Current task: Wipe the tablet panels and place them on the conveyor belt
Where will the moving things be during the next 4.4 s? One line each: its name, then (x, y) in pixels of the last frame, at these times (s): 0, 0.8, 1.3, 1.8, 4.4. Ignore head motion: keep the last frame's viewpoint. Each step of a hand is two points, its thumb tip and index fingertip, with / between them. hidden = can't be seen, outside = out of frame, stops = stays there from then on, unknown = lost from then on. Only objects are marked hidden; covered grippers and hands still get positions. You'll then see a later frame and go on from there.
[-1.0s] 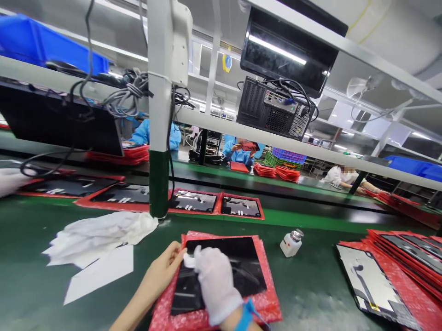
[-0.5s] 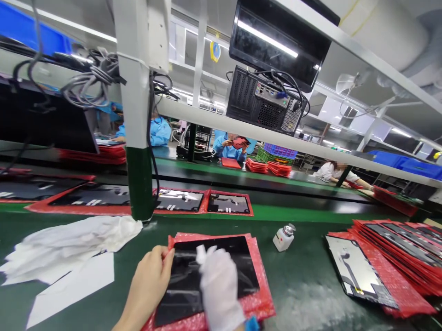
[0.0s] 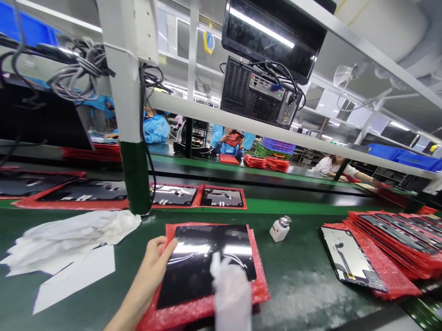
small white wiping cloth: (217, 264) (241, 201) (226, 234) (247, 241) (175, 275)
black tablet panel: (206, 263) (226, 218) (206, 271) (208, 262) (231, 197)
red bubble wrap sleeve: (206, 274) (211, 276) (209, 275) (209, 268) (233, 200)
left hand: (173, 240)/(167, 241) (182, 244)/(183, 232) (185, 249)/(181, 231) (189, 245)/(186, 229) (181, 263)/(173, 263)
right hand: (222, 279)/(220, 261) (244, 207)/(242, 208) (226, 246)/(215, 230) (258, 245)/(250, 234) (198, 283)/(192, 259)

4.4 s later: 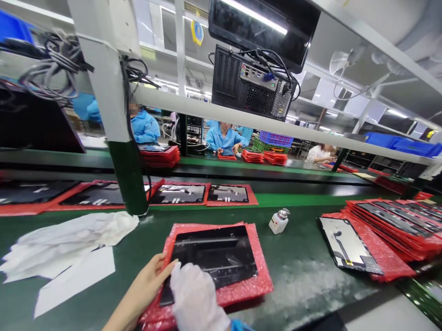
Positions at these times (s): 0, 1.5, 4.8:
small white wiping cloth: (176, 272) (221, 277) (204, 258)
black tablet panel: (213, 260) (215, 267) (242, 193)
red bubble wrap sleeve: (211, 271) (216, 270) (243, 196)
left hand: (180, 261)/(173, 261) (185, 253)/(191, 244) (177, 260)/(166, 275)
right hand: (199, 279)/(192, 257) (228, 261)/(228, 250) (210, 273)/(203, 256)

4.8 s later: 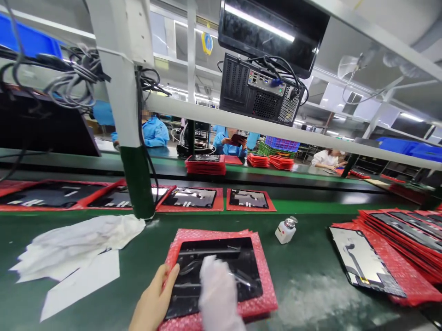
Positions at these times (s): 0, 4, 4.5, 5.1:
small white wiping cloth: (207, 266) hidden (195, 259) (225, 272)
black tablet panel: (214, 275) (267, 196) (260, 200) (260, 200)
black tablet panel: hidden (237, 251) (237, 251) (217, 279)
red bubble wrap sleeve: (218, 279) (267, 198) (260, 203) (260, 203)
red bubble wrap sleeve: hidden (237, 244) (237, 244) (214, 283)
left hand: (180, 266)/(169, 282) (253, 181)/(251, 179) (170, 266)/(163, 273) (183, 262)/(178, 271)

